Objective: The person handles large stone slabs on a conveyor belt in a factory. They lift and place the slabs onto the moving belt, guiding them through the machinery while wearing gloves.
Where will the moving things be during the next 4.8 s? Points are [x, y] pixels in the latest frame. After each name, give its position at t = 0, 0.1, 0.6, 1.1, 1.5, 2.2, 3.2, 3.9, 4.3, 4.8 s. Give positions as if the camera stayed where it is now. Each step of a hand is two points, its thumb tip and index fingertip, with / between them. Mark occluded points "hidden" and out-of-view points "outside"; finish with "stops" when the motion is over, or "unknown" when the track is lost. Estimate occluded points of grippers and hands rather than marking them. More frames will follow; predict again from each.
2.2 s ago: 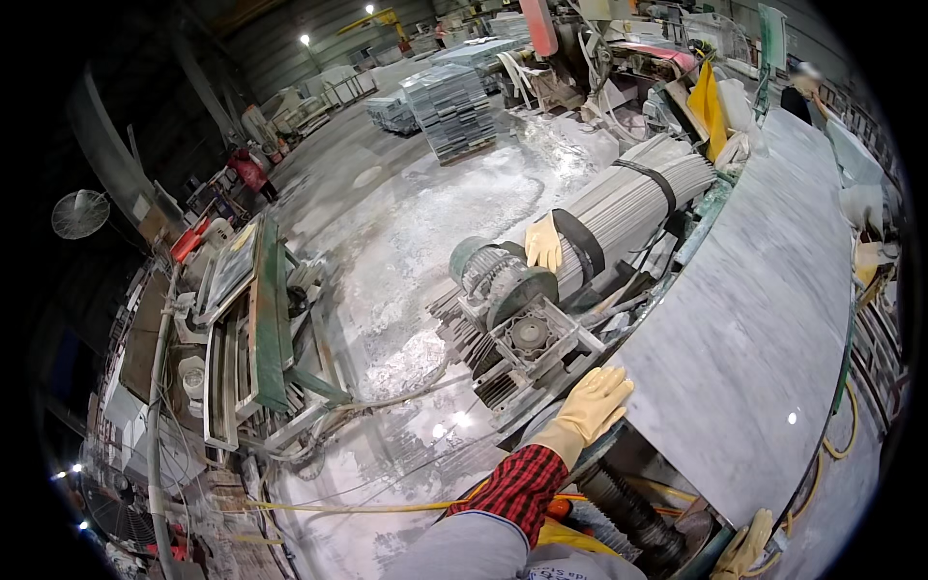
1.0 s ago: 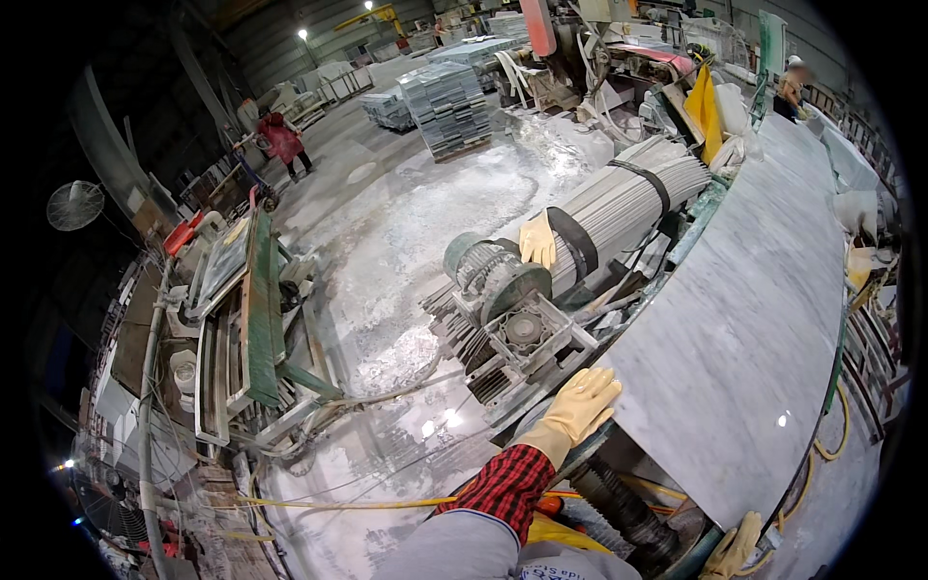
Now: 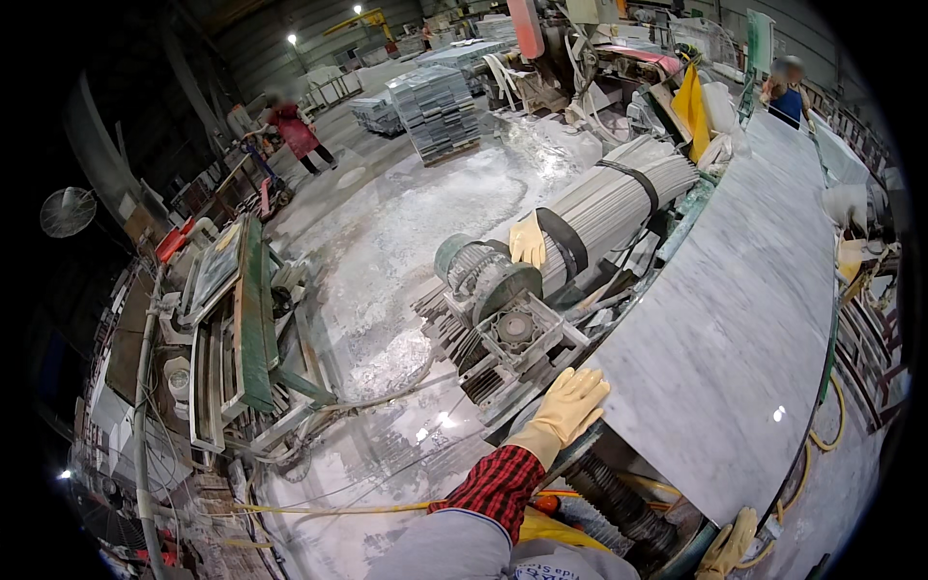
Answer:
white-grey marble slab: [696, 428] [696, 429] [694, 431] [692, 436] [689, 439] [685, 441] [684, 447] [685, 438] [686, 451] [677, 437]
left hand: [599, 409]/[605, 385] [598, 410]/[605, 385] [597, 412]/[602, 387] [593, 414]/[598, 391] [591, 416]/[599, 392] [586, 418]/[593, 395] [585, 422]/[592, 399] [558, 407]/[571, 390] [563, 416]/[572, 393] [558, 427]/[571, 406]
right hand: [729, 523]/[745, 507] [729, 523]/[744, 508] [727, 525]/[743, 511] [724, 529]/[742, 512] [727, 536]/[742, 520] [723, 537]/[739, 522] [719, 542]/[736, 528] [708, 542]/[728, 529] [697, 541]/[720, 530] [650, 484]/[635, 477]

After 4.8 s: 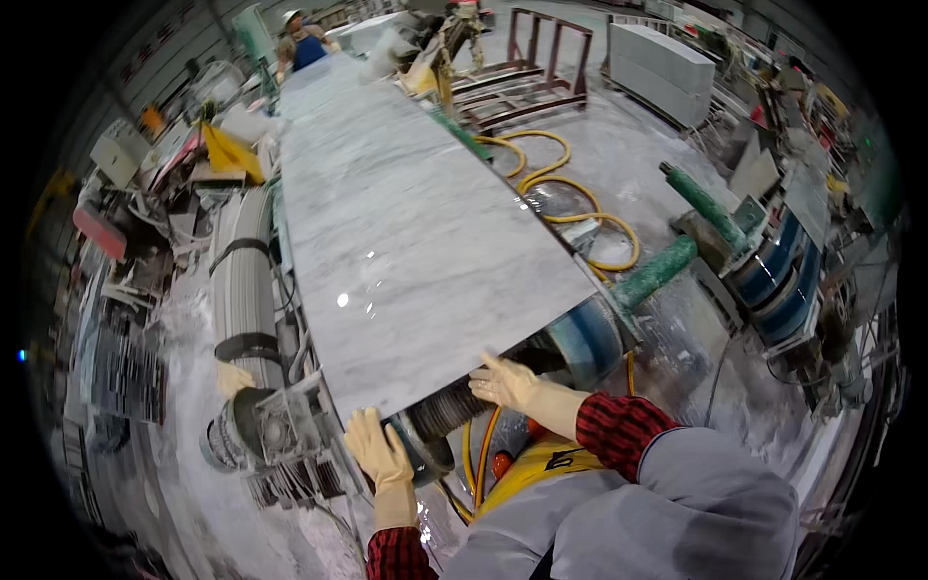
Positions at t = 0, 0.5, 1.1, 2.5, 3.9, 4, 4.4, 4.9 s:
white-grey marble slab: [442, 319] [443, 344] [523, 364] [779, 315] [807, 245] [805, 244] [799, 247] [805, 235]
left hand: [387, 429]/[370, 412] [412, 438]/[395, 408] [429, 365]/[405, 355] [716, 299]/[707, 311] [737, 266]/[729, 276] [735, 266]/[728, 277] [725, 282]/[714, 299] [727, 272]/[720, 290]
right hand: [481, 354]/[475, 365] [502, 379]/[505, 388] [525, 454]/[512, 449] [771, 343]/[765, 352] [770, 341]/[764, 351] [770, 344]/[761, 357] [758, 353]/[747, 359] [776, 326]/[760, 335]

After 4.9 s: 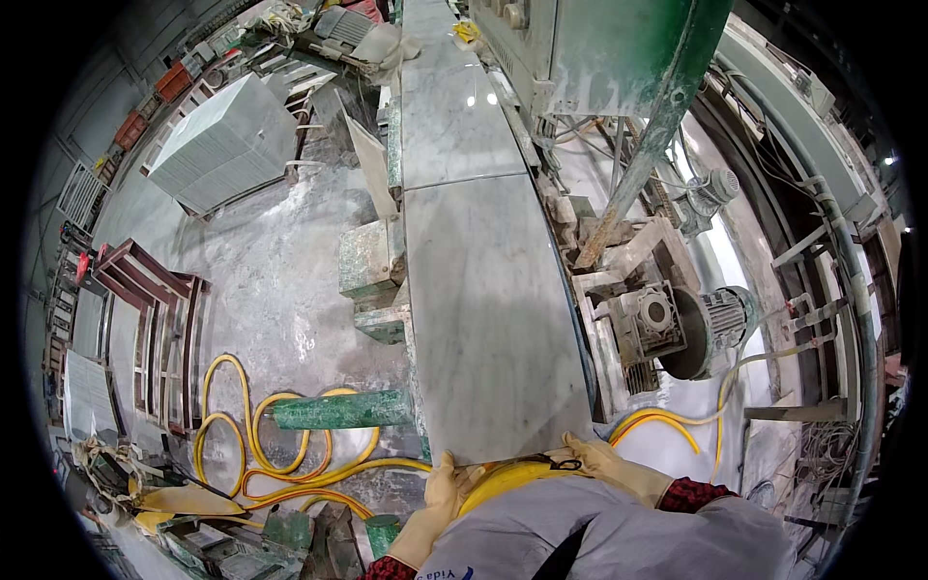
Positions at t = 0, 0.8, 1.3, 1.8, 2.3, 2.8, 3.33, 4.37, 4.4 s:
white-grey marble slab: [490, 312] [493, 302] [488, 299] [479, 291] [487, 279] [483, 291] [480, 261] stops
left hand: [444, 450]/[460, 455] [441, 442]/[462, 453] [460, 440]/[474, 443] [432, 481]/[448, 473] [435, 526]/[444, 514] [475, 566]/[479, 553] outside outside outside
right hand: [563, 432]/[552, 454] [565, 419]/[557, 444] [560, 418]/[556, 433] [448, 423]/[433, 405] [462, 408]/[443, 397] [562, 375]/[548, 368] [489, 462]/[477, 458] outside outside

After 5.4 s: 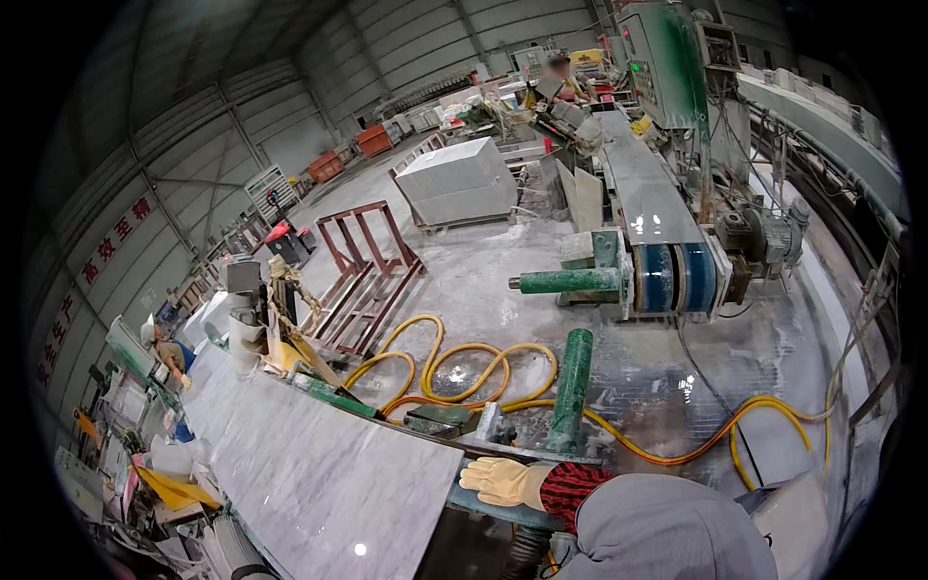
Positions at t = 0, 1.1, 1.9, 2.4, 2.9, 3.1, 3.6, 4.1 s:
right hand: [481, 496]/[464, 484] [501, 496]/[483, 486] [504, 498]/[487, 489] [507, 499]/[489, 489] [512, 497]/[497, 491] [512, 498]/[497, 491] [481, 485]/[464, 468] [489, 480]/[468, 465]

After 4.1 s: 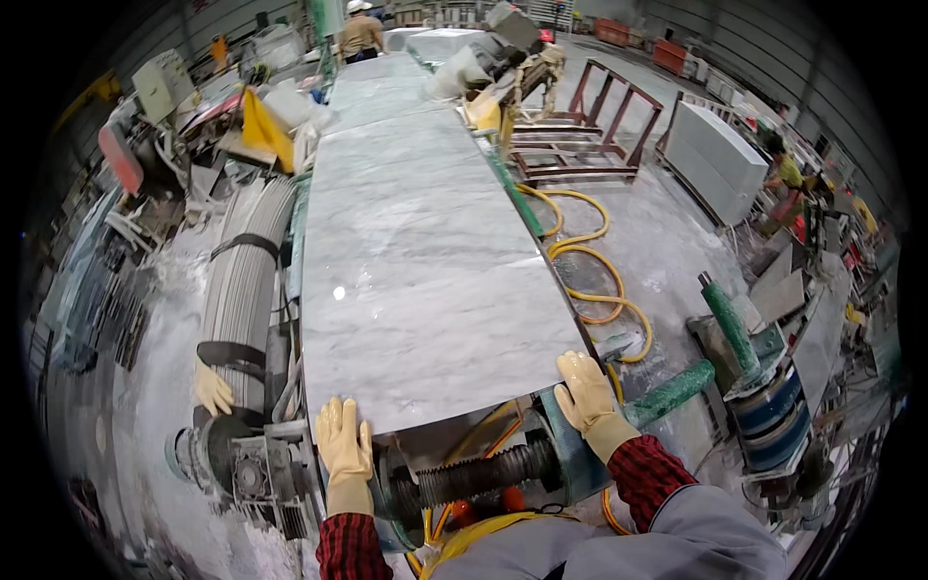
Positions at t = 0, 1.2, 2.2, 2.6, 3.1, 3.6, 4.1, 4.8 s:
left hand: [360, 427]/[345, 404] [358, 432]/[346, 410] [487, 430]/[484, 403] [356, 433]/[349, 411] [361, 432]/[351, 412] [363, 434]/[351, 413] [364, 437]/[353, 416] [366, 441]/[355, 422]
right hand: [556, 388]/[560, 361] [558, 390]/[559, 364] [561, 392]/[562, 367] [559, 396]/[559, 369] [565, 398]/[565, 372] [567, 400]/[567, 373] [567, 404]/[568, 377] [564, 410]/[566, 384]

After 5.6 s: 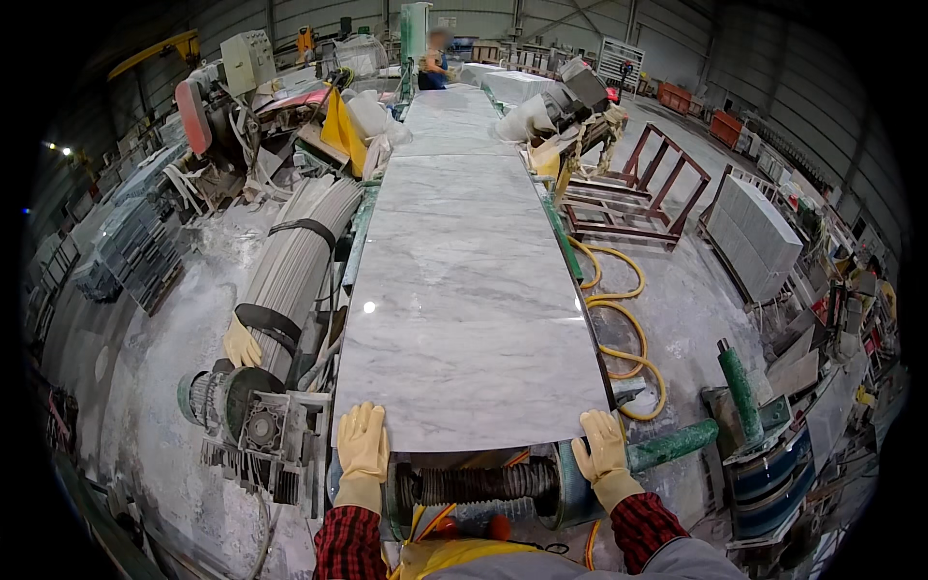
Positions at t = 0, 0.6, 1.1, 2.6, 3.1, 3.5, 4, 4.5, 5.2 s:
left hand: [384, 431]/[381, 412] [380, 431]/[380, 416] [380, 432]/[379, 418] [378, 440]/[378, 426] [378, 445]/[377, 426] [379, 448]/[378, 429] [377, 451]/[376, 432] [377, 454]/[376, 435] [377, 460]/[376, 440]
right hand: [577, 442]/[585, 419] [577, 445]/[585, 421] [578, 447]/[586, 424] [580, 453]/[588, 434] [579, 457]/[588, 436] [581, 458]/[589, 439] [583, 460]/[590, 441] [582, 463]/[591, 444] [581, 468]/[590, 446]

